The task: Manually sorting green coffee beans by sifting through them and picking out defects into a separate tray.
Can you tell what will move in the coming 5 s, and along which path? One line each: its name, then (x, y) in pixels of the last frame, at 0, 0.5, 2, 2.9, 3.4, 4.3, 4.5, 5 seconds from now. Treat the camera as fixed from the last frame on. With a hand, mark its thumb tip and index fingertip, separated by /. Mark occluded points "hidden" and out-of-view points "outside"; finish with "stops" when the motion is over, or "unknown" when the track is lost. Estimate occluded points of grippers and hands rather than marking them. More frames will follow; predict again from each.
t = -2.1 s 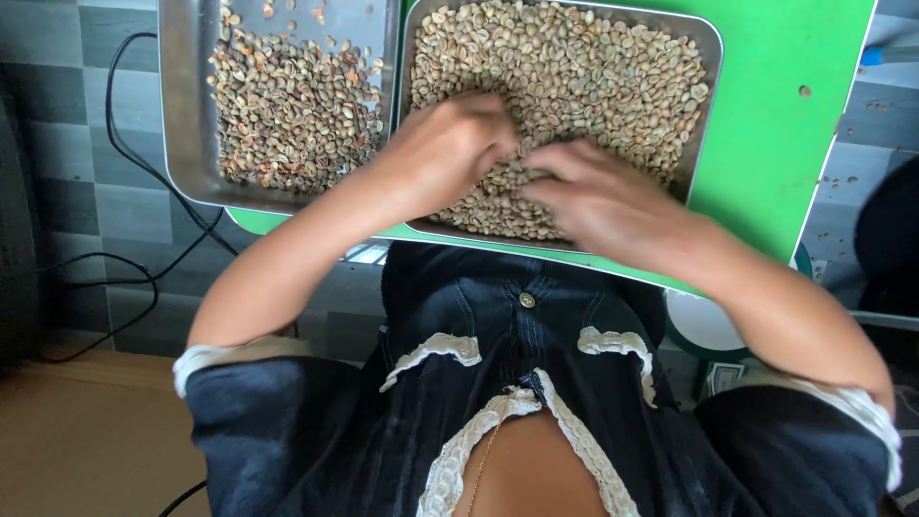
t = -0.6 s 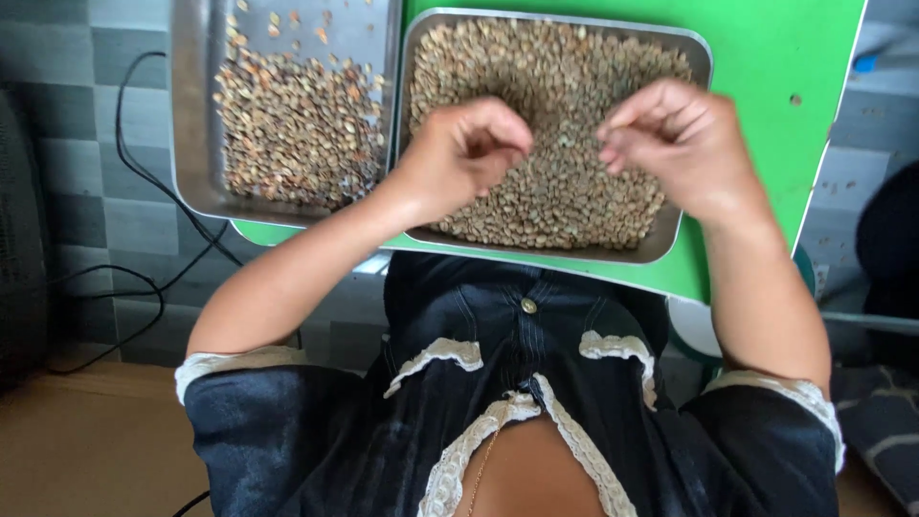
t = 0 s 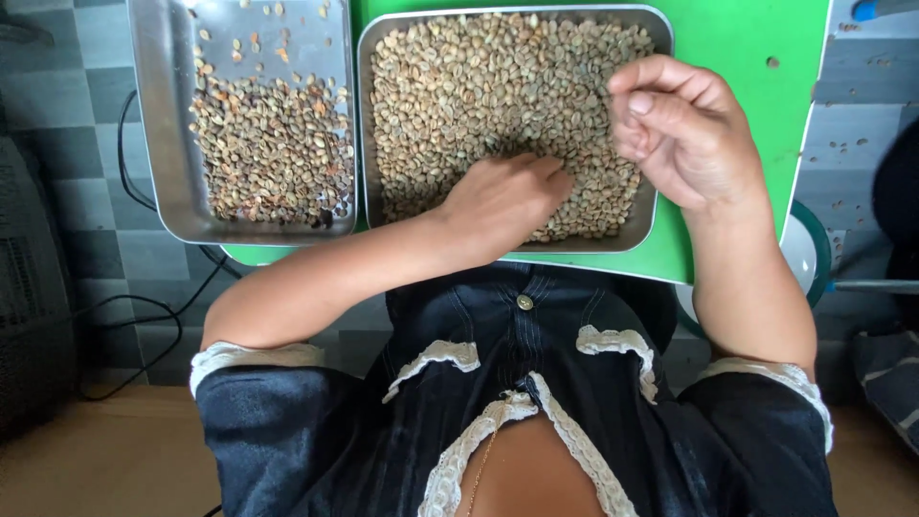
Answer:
left hand: (535, 188)/(539, 194) (435, 175)/(452, 166) (457, 108)/(432, 136) (450, 128)/(488, 133) (409, 201)/(449, 184) (373, 68)/(382, 54) (378, 61)/(384, 58) (363, 71)/(365, 80)
right hand: (633, 109)/(617, 84) (594, 140)/(590, 134) (630, 116)/(619, 102) (479, 165)/(481, 161) (434, 264)/(394, 237) (578, 171)/(559, 135) (576, 173)/(560, 141) (573, 172)/(561, 142)

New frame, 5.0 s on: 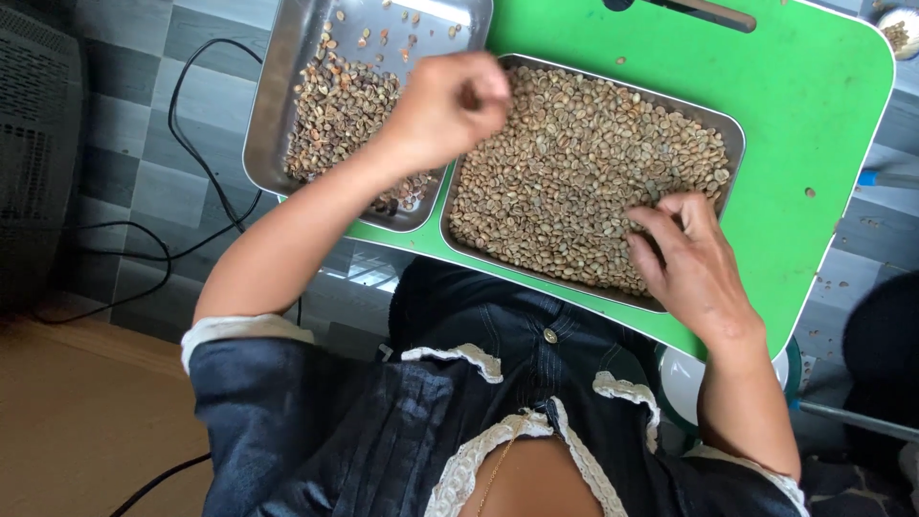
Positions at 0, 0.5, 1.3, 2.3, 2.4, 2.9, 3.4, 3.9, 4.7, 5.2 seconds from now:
left hand: (491, 106)/(493, 113) (497, 103)/(520, 98) (504, 97)/(521, 78) (459, 184)/(465, 192) (473, 158)/(481, 167) (483, 183)/(490, 171) (512, 174)/(526, 177) (484, 146)/(499, 147) (509, 181)/(523, 170) (497, 166)/(505, 172)
right hand: (635, 242)/(634, 214) (638, 236)/(638, 213) (636, 235)/(632, 215) (604, 261)/(600, 233) (623, 236)/(618, 205) (604, 224)/(595, 213) (656, 240)/(640, 216) (647, 122)/(600, 111) (683, 231)/(657, 229) (556, 164)/(558, 167)

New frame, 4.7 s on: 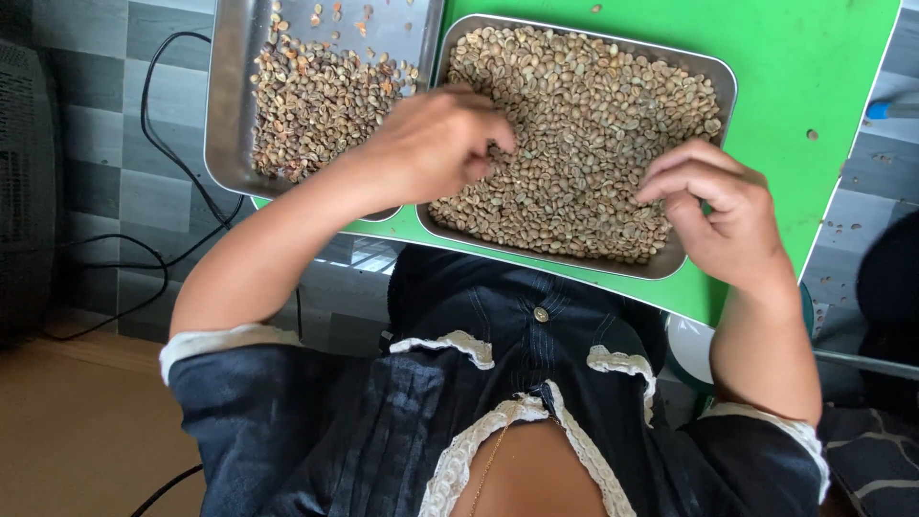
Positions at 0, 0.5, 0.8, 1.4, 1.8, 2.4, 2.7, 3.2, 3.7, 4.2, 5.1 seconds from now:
left hand: (483, 162)/(497, 148) (467, 147)/(475, 153) (469, 130)/(477, 138) (483, 161)/(467, 156) (475, 119)/(481, 124) (501, 82)/(527, 82) (494, 89)/(502, 108) (476, 121)/(474, 140) (484, 98)/(489, 110) (495, 100)/(502, 117) (463, 117)/(480, 136)
right hand: (672, 198)/(644, 200) (533, 137)/(536, 140) (551, 137)/(557, 146) (608, 125)/(600, 120) (547, 125)/(546, 140) (697, 156)/(687, 120) (583, 135)/(569, 121) (583, 113)/(546, 101) (536, 104)/(544, 114) (645, 189)/(637, 163) (659, 184)/(633, 169)

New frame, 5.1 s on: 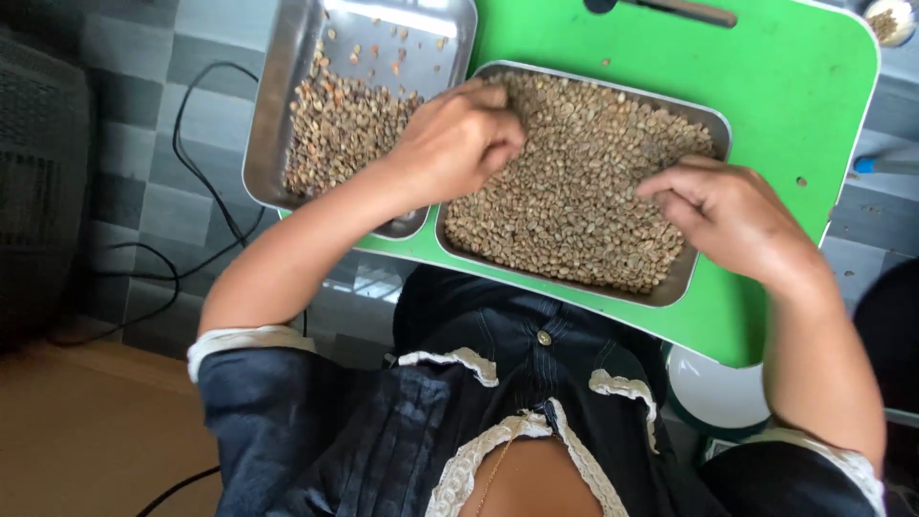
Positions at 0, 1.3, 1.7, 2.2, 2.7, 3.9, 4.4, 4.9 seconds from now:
left hand: (482, 141)/(498, 158) (531, 158)/(553, 149) (434, 131)/(445, 115) (442, 145)/(440, 118) (555, 115)/(596, 125) (489, 154)/(509, 151) (595, 203)/(597, 203) (487, 125)/(511, 119)
right hand: (666, 205)/(641, 191) (608, 164)/(603, 139) (557, 174)/(519, 122) (565, 177)/(567, 169) (592, 148)/(595, 137) (708, 245)/(656, 222) (726, 196)/(713, 178) (714, 199)/(697, 181)

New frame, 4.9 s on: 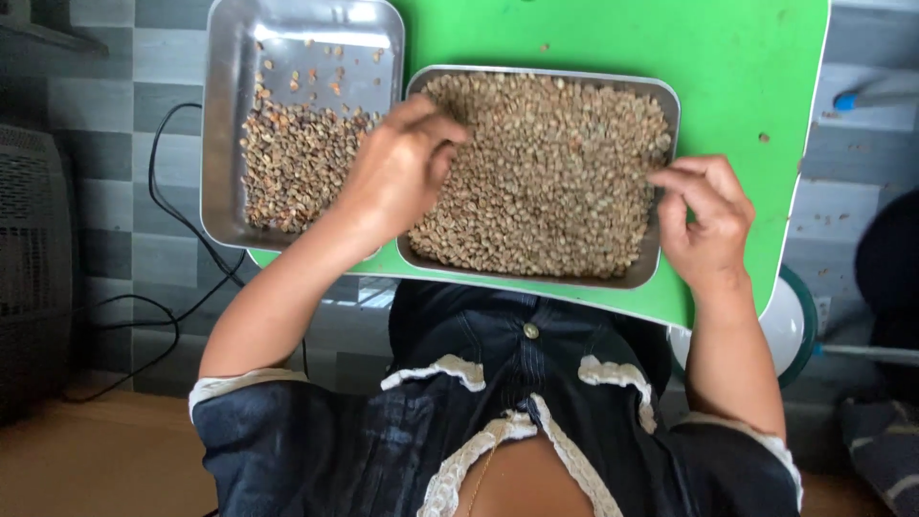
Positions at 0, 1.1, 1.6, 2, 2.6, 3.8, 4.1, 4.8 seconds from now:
left hand: (433, 147)/(455, 138) (295, 147)/(304, 141) (463, 131)/(487, 148) (488, 149)/(503, 161) (272, 195)/(268, 174) (406, 285)/(423, 262) (377, 233)/(395, 206) (504, 187)/(505, 124)
right hand: (673, 192)/(654, 176) (578, 144)/(562, 137) (585, 176)/(585, 176) (595, 178)/(580, 175) (503, 154)/(494, 152) (337, 155)/(338, 168) (420, 100)/(398, 94) (556, 175)/(514, 142)

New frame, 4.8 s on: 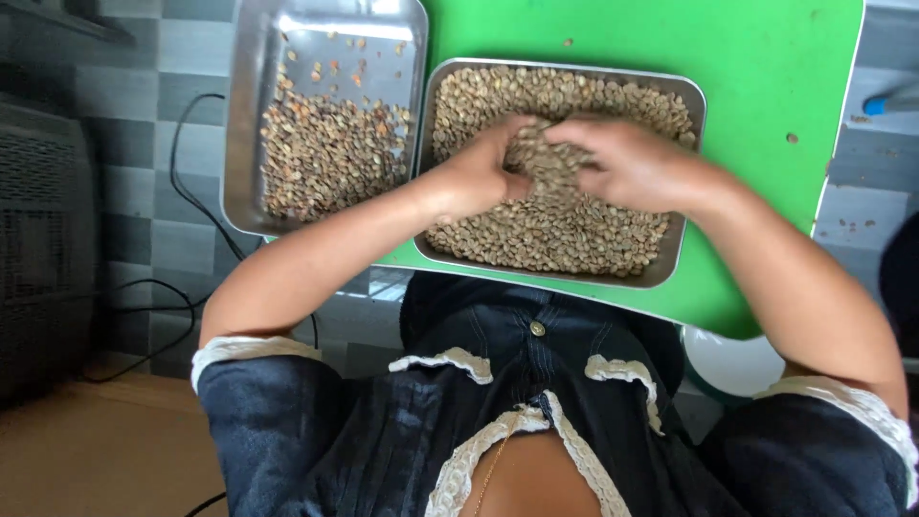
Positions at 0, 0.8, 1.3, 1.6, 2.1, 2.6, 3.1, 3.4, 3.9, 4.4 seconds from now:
left hand: (535, 186)/(540, 124) (520, 213)/(535, 210) (432, 230)/(439, 229) (430, 238)/(434, 245) (474, 255)/(482, 258) (476, 258)/(482, 258) (477, 254)/(483, 256) (478, 254)/(482, 256) (478, 256)/(486, 257) (473, 263)/(488, 261)
right hand: (589, 177)/(548, 142) (692, 220)/(654, 201) (609, 242)/(604, 242) (624, 242)/(621, 240) (604, 275)/(590, 279) (613, 252)/(606, 267) (734, 156)/(726, 138) (646, 98)/(625, 74) (524, 132)/(519, 133) (600, 204)/(605, 208)

